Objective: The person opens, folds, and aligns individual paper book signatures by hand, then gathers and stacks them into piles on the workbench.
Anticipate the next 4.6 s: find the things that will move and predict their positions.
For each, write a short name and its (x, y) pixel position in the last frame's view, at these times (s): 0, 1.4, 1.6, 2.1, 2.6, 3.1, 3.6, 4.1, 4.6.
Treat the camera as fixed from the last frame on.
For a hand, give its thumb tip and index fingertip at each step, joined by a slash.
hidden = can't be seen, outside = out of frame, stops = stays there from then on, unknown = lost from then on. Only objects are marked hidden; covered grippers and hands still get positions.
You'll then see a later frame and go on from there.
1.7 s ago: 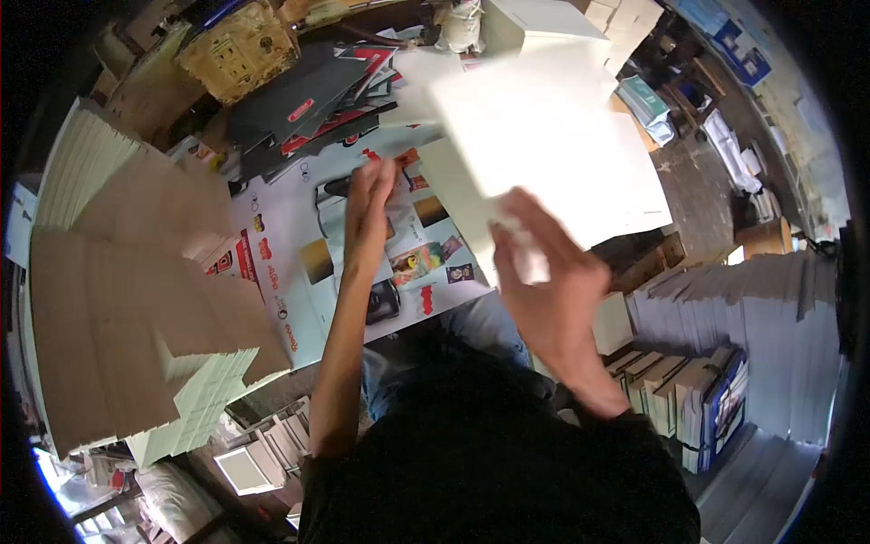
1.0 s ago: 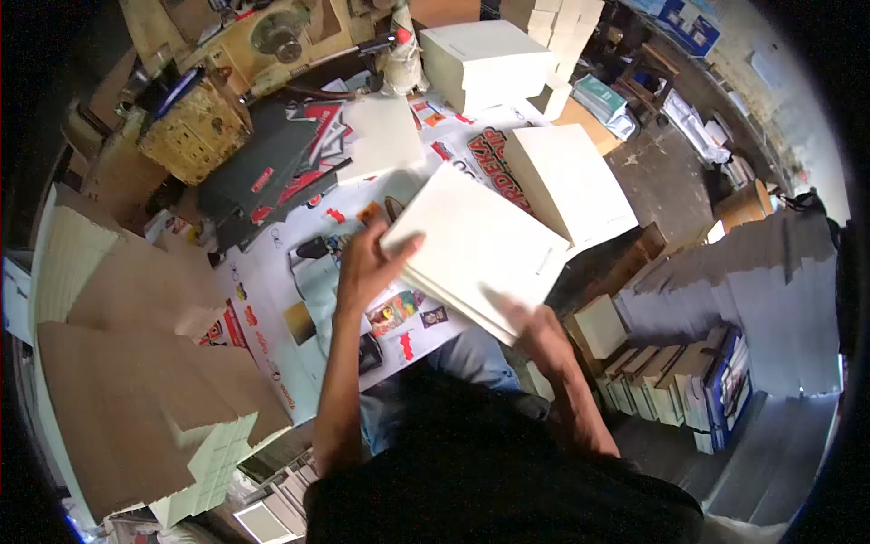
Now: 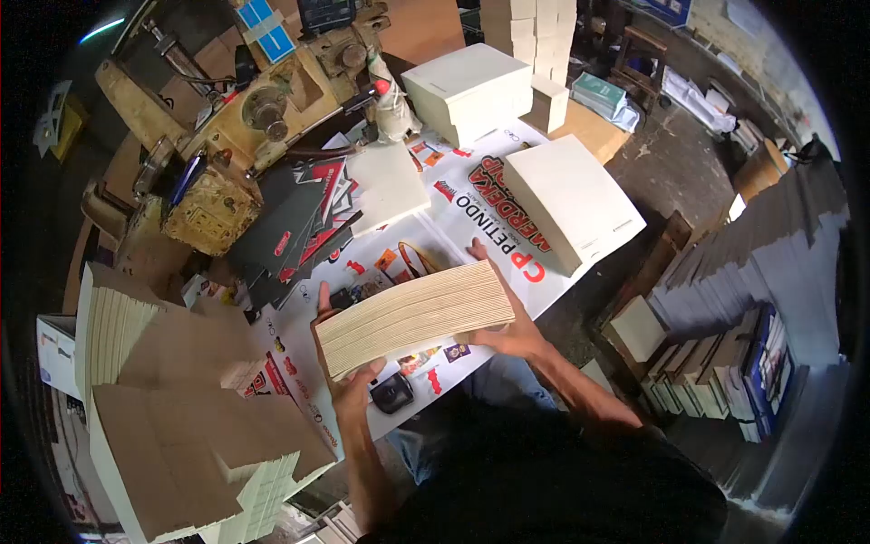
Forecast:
bundle of cream book signatures: (413, 318) (573, 160) (595, 138) (575, 177) stops
thick stack of cream book signatures: (468, 92) (468, 92) (468, 92) (468, 92) (469, 88) (472, 87) (478, 83) (460, 39) (327, 180)
left hand: (387, 369)/(343, 307) (550, 140)/(510, 137) (589, 126)/(546, 146) (462, 164)/(453, 178) (434, 79)/(441, 110) (469, 91)/(473, 110) (450, 95)/(460, 100) (453, 102)/(456, 89) (319, 301)/(328, 261)
right hand: (460, 339)/(484, 243) (650, 206)/(645, 171) (661, 148)/(668, 166) (632, 129)/(634, 140) (508, 50)/(516, 66) (507, 54)/(505, 68) (520, 49)/(506, 54) (509, 17)/outside (474, 76)/outside

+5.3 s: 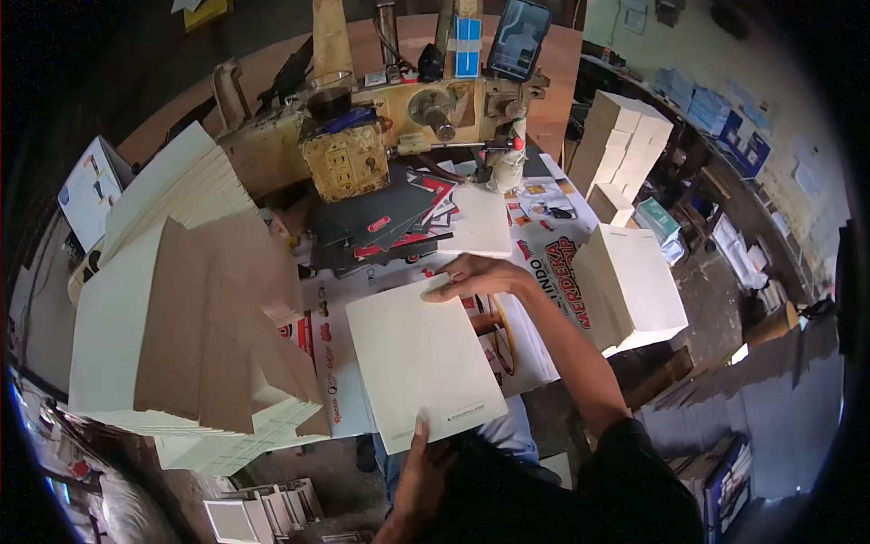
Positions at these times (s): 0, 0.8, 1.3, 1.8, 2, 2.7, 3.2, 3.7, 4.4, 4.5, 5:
thick stack of cream book signatures: (424, 360) (411, 387) (434, 352) (426, 356) (425, 348) (462, 330) (459, 330) (458, 329) (416, 335) (446, 325) (442, 329)
left hand: (419, 423)/(427, 421) (396, 460)/(355, 435) (457, 444)/(467, 416) (391, 426)/(367, 398) (375, 412)/(347, 389) (482, 411)/(493, 369) (479, 408)/(492, 367) (477, 407)/(489, 366) (340, 390)/(346, 380) (359, 406)/(375, 365) (464, 396)/(458, 341)
right hand: (431, 299)/(439, 296) (490, 344)/(492, 337) (469, 332)/(461, 312) (491, 348)/(470, 329) (484, 346)/(465, 330) (504, 397)/(500, 389) (504, 402)/(502, 389) (495, 408)/(504, 381) (467, 384)/(484, 335) (469, 380)/(494, 327) (518, 349)/(515, 344)

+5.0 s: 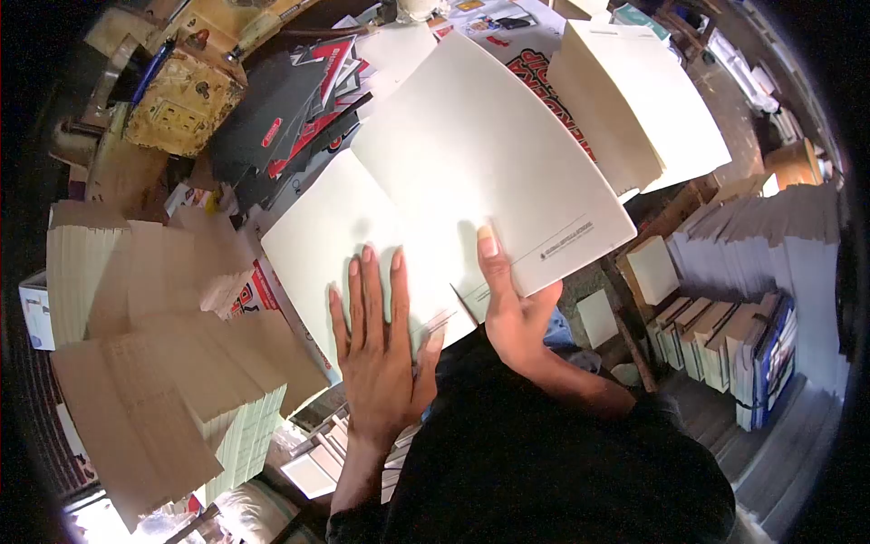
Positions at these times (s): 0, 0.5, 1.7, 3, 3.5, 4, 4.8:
thick stack of cream book signatures: (353, 258) (363, 262) (385, 245) (338, 274) (365, 263) (386, 244) (381, 247)
bundle of cream book signatures: (489, 163) (481, 171) (523, 165) (450, 172) (520, 153) (520, 161) (520, 161)
left hand: (429, 328)/(392, 256) (442, 346)/(384, 267) (442, 336)/(444, 278) (429, 306)/(397, 244) (446, 316)/(409, 248) (448, 331)/(447, 269) (437, 338)/(445, 268)
right hand: (484, 243)/(481, 232) (505, 217)/(494, 214) (477, 327)/(475, 309) (447, 267)/(457, 229) (545, 176)/(524, 183) (484, 307)/(479, 298) (472, 322)/(472, 306)

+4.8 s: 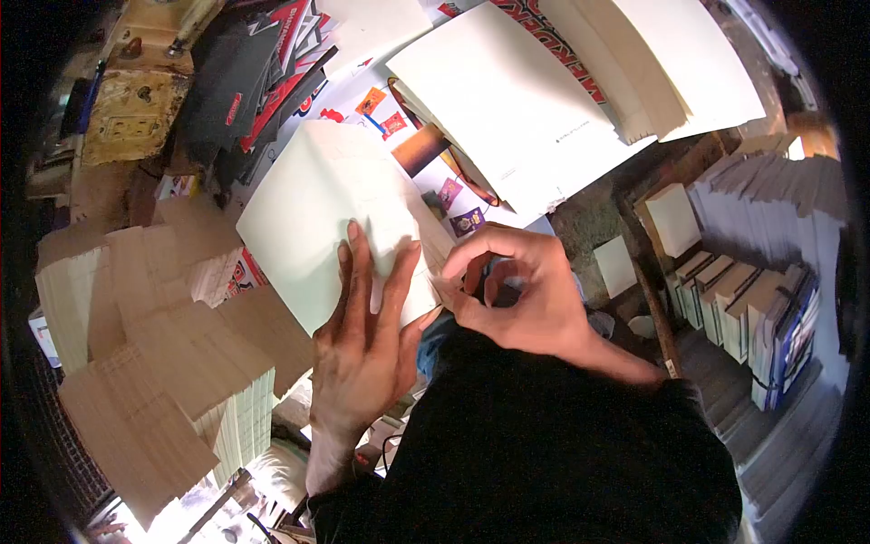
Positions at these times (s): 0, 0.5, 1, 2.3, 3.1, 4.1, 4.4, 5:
thick stack of cream book signatures: (337, 224) (334, 242) (327, 221) (341, 220) (342, 220) (340, 240) (336, 227) (367, 216)
bundle of cream book signatures: (500, 106) (500, 106) (500, 106) (500, 106) (500, 106) (500, 106) (500, 106) (500, 82)
left hand: (413, 319)/(411, 243) (285, 432)/(250, 400) (400, 291)/(357, 234) (434, 300)/(410, 229) (431, 304)/(414, 226) (250, 344)/(231, 298) (383, 319)/(357, 293) (445, 308)/(338, 241)
right hand: (450, 302)/(449, 284) (415, 317)/(366, 297) (413, 252)/(414, 192) (462, 286)/(448, 266) (456, 281)/(453, 232) (416, 321)/(376, 285) (383, 303)/(346, 237) (539, 128)/(532, 126)

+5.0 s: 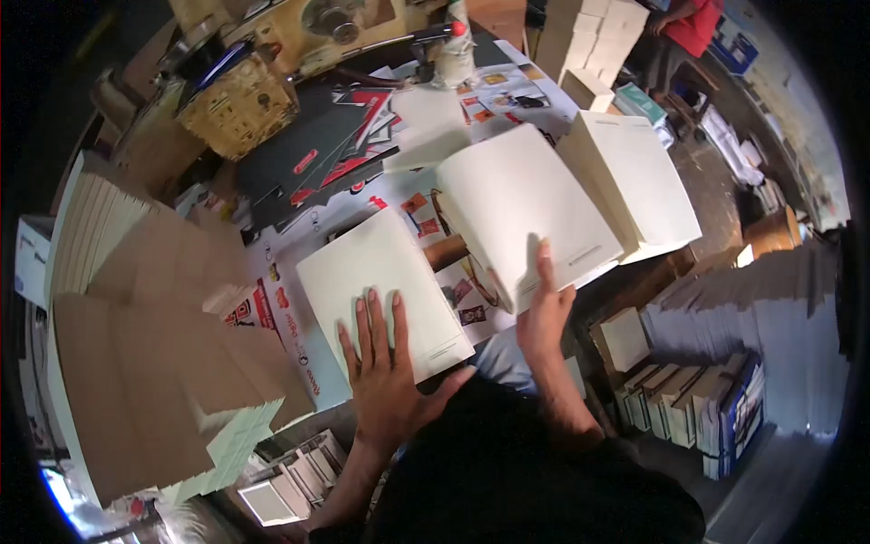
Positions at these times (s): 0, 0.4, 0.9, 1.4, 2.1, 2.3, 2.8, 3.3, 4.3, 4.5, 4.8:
thick stack of cream book signatures: (381, 296) (381, 302) (402, 321) stops
bundle of cream book signatures: (527, 215) (517, 217) (517, 217) (517, 217) (509, 220) (517, 237) (548, 289) (504, 212) (512, 246) (518, 242) (637, 200)
left hand: (463, 365)/(396, 298) (385, 361)/(356, 326) (333, 363)/(341, 340) (395, 365)/(416, 332) (508, 173)/(486, 155) (514, 194)/(498, 175) (505, 271)/(487, 224) (458, 217)/(448, 150) (472, 229)/(469, 185) (475, 243)/(472, 200) (596, 208)/(573, 143)
right hand: (546, 249)/(536, 248) (523, 292)/(509, 335) (501, 265)/(483, 251) (508, 289)/(485, 275) (597, 304)/(611, 293) (570, 325)/(556, 316) (550, 362)/(575, 334) (541, 274)/(576, 227) (561, 273)/(590, 254) (552, 289)/(590, 263) (666, 271)/(692, 246)

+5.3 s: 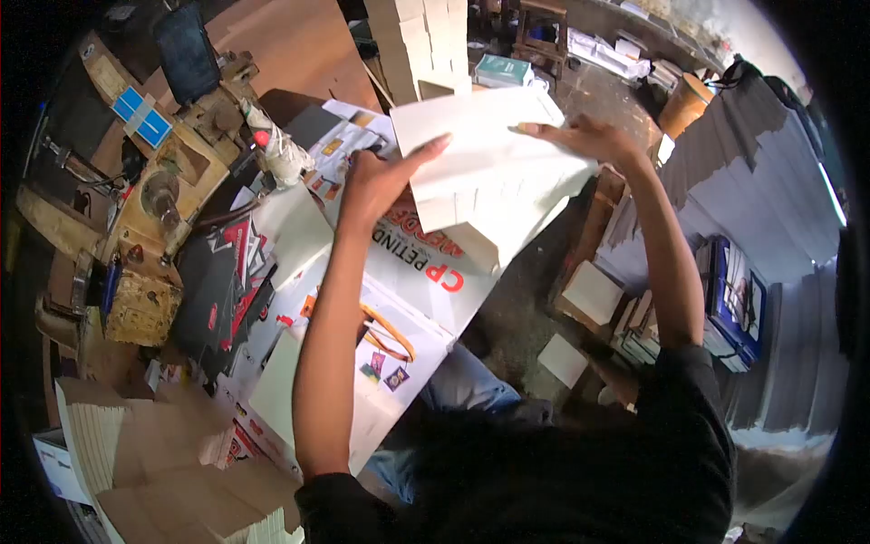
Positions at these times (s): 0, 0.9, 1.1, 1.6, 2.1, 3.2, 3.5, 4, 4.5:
thick stack of cream book signatures: (347, 415) (347, 415) (318, 397) (318, 390) (316, 396) (310, 404) (314, 401) (322, 396) (317, 394)
bundle of cream book signatures: (489, 156) (472, 211) stops
folded cream book signature: hidden hidden hidden hidden hidden (364, 324) (370, 321) (391, 304) (391, 304)
left hand: (447, 146)/(408, 160) (393, 422)/(355, 382) (397, 424)/(367, 390) (388, 428)/(367, 391) (383, 430)/(363, 396) (351, 403)/(320, 373) (355, 402)/(323, 371) (390, 424)/(365, 386) (386, 430)/(364, 391)
right hand: (531, 130)/(552, 138) (408, 379)/(399, 372) (399, 404)/(390, 398) (402, 411)/(395, 406) (395, 423)/(382, 392) (384, 359)/(384, 354) (395, 337)/(393, 329) (407, 396)/(409, 402) (397, 414)/(395, 404)

